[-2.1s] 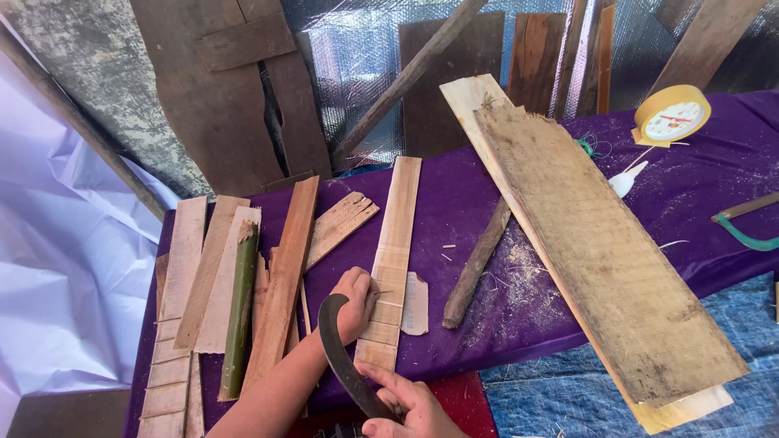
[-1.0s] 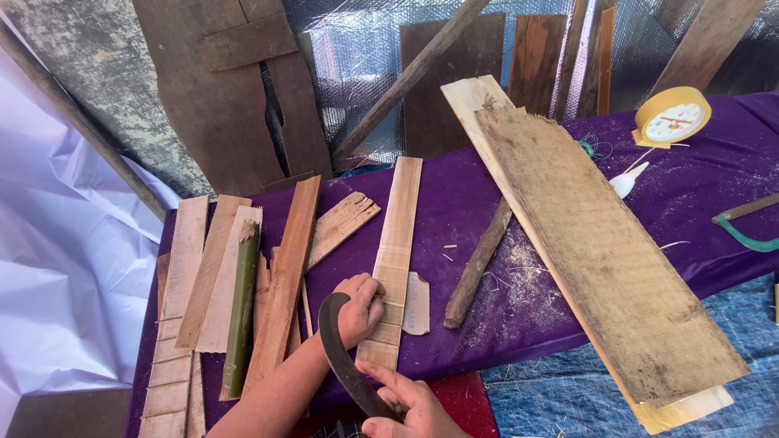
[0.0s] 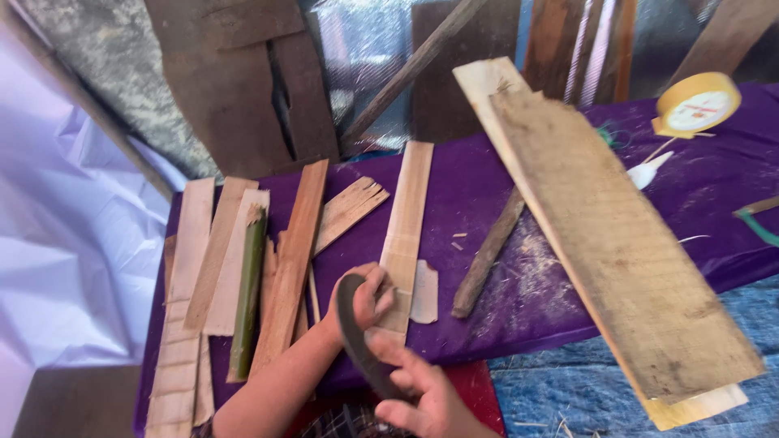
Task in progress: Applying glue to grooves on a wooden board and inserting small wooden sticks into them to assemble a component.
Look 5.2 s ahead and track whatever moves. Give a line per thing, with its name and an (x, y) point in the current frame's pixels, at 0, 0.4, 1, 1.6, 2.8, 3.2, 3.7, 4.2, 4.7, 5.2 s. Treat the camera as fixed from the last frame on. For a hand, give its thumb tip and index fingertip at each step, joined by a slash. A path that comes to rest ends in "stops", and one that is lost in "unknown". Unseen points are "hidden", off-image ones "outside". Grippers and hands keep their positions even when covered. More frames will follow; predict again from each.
curved-blade knife: (360, 347) (437, 308) (559, 343) (544, 334) (482, 312) stops
small wooden stick: hidden (382, 265) (391, 263) (399, 260) (384, 271) (383, 270) (382, 269) (380, 269) (382, 270) (387, 270)
left hand: (387, 289)/(382, 289) (377, 272)/(377, 270) (398, 278)/(396, 277) (402, 270)/(403, 260) (371, 272)/(375, 270) (369, 274)/(374, 273) (363, 271)/(371, 267) (361, 274)/(369, 271) (364, 282)/(373, 275) (364, 280)/(372, 274)
right hand: (381, 407)/(376, 357) (467, 356)/(448, 309) (544, 385)/(574, 350) (524, 374)/(570, 355) (406, 280)/(411, 280) (407, 279)/(409, 280) (423, 280)/(418, 276) (421, 288)/(405, 280) (417, 289)/(405, 282) (413, 269)/(419, 223)

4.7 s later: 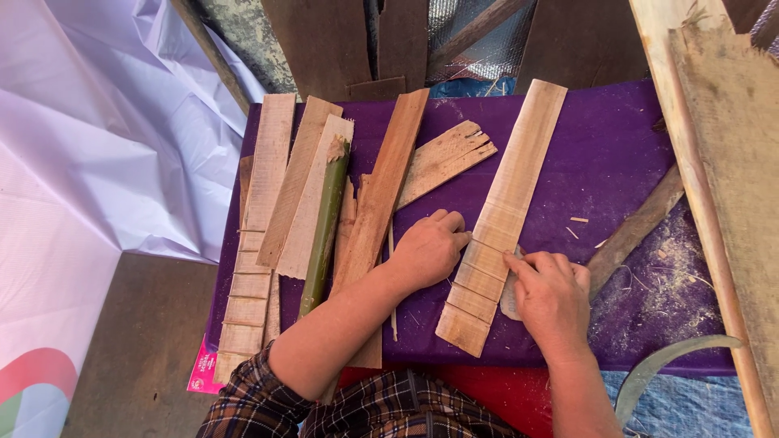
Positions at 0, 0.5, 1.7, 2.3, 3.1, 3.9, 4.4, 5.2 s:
curved-blade knife: (648, 367) (648, 367) (648, 367) (648, 367) (648, 367) (648, 367) (666, 368) (629, 364)
pale grooved wooden board: (504, 215) (506, 217) (511, 208) (464, 195) (472, 199) (472, 200) (481, 207) (481, 207)
left hand: (454, 247)/(465, 240) (455, 245)/(465, 239) (453, 218)/(466, 206) (456, 216)/(459, 206) (451, 229)/(461, 225) (460, 238)/(463, 230) (485, 221)/(484, 223) (503, 243)/(507, 249)
right hand: (521, 273)/(507, 261) (524, 251)/(548, 198) (534, 216)/(560, 184) (501, 207)/(504, 181) (504, 237)/(503, 232) (611, 396)/(608, 405) (606, 403)/(678, 374) unknown

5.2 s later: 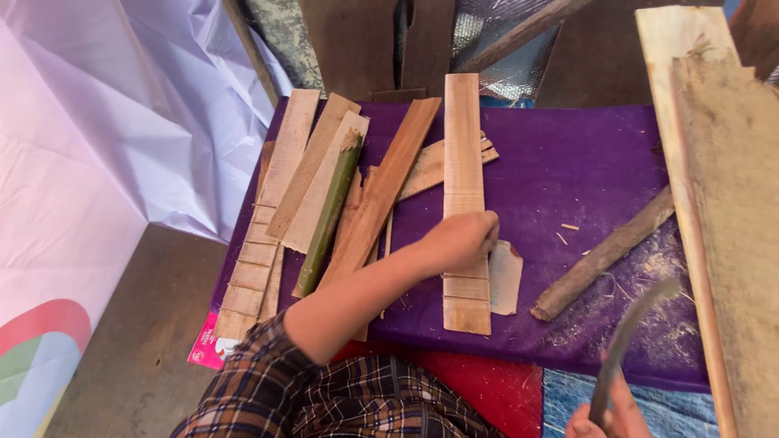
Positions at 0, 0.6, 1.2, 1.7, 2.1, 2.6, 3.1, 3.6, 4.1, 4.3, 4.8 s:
curved-blade knife: (561, 337) (479, 294) (470, 294) (477, 282) (481, 295) (455, 295) (460, 289) (466, 285) (450, 285) (436, 293) (461, 279)
left hand: (484, 238)/(487, 245) (482, 277)/(480, 279) (473, 305)/(478, 305) (467, 312)/(466, 322) (453, 258)/(460, 264) (455, 264)/(450, 270) (461, 285)/(459, 288) (466, 307)/(469, 307) (451, 308)/(458, 302) (431, 271)/(438, 276) (435, 276)/(432, 285)

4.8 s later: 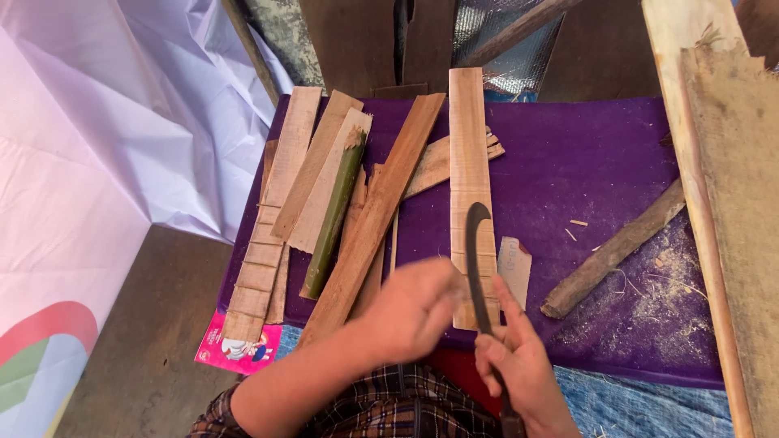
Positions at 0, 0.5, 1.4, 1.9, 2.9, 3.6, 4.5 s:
curved-blade knife: (476, 280) (466, 293) (531, 281) (464, 292) (652, 361) (657, 360) (638, 367)
small wooden stick: hidden (476, 283) hidden hidden (486, 229) (473, 229) (468, 228)
left hand: (449, 276)/(446, 285) (469, 278)/(477, 281) (470, 333)/(472, 339) (471, 303)/(472, 309) (483, 225)/(488, 228) (429, 237)/(443, 225) (424, 255)/(445, 221)
right hand: (476, 344)/(497, 280) (472, 369)/(492, 295) (521, 343)/(534, 279) (472, 368)/(488, 301) (596, 386)/(662, 390) (596, 385)/(645, 360) (491, 264)/(533, 221)

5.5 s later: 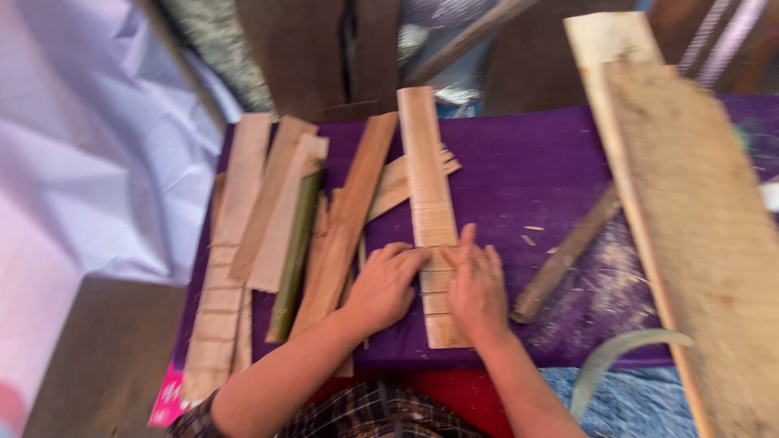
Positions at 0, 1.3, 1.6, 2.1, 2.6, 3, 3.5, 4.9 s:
small white glue bottle: (771, 196) (771, 196) (771, 196) (679, 231) (565, 276) (452, 320) (462, 320) (509, 340)
white conical glue cap: hidden outside outside (709, 214) (581, 248) (460, 281) (349, 234) (338, 245)
left hand: (406, 287)/(430, 258) (401, 274)/(417, 253) (399, 267)/(413, 249) (401, 268)/(409, 254) (411, 268)/(410, 253) (420, 306)/(430, 272) (362, 249)/(346, 255) (431, 317)/(429, 315)
right hand: (458, 274)/(467, 228) (763, 238)/outside (766, 204)/outside unknown

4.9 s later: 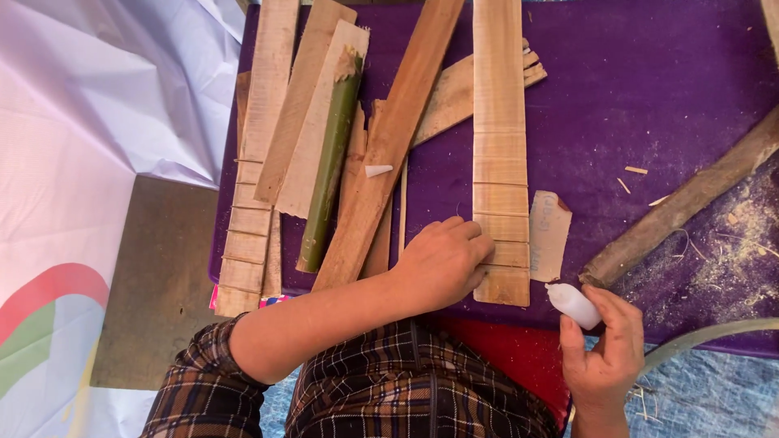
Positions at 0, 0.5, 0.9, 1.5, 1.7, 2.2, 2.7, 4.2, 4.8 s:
pale grooved wooden board: (500, 144) (500, 144) (500, 144) (500, 144) (500, 144) (500, 144) (500, 144) (482, 147) (476, 147)
small wooden stick: (504, 266) (510, 267) (499, 238) (506, 233) (496, 234) (493, 229) (485, 203) (490, 253) (433, 236)
small white glue bottle: (575, 305) (586, 306) (595, 310) (597, 310) (595, 309) (558, 299) (590, 299) (592, 309) (591, 308)
left hand: (479, 263)/(477, 261) (489, 273)/(482, 258) (473, 239)/(479, 235) (476, 232)/(475, 233) (468, 239)/(468, 230) (467, 243)/(471, 237) (474, 223)/(479, 218) (470, 257)/(465, 252) (410, 242)/(412, 240)
right hand: (569, 313)/(590, 292) (580, 318)/(600, 296) (593, 321)/(613, 300) (594, 322)/(613, 301) (591, 320)/(612, 300) (554, 309)/(573, 285) (590, 313)/(611, 290) (590, 323)/(612, 302) (592, 322)/(614, 301)

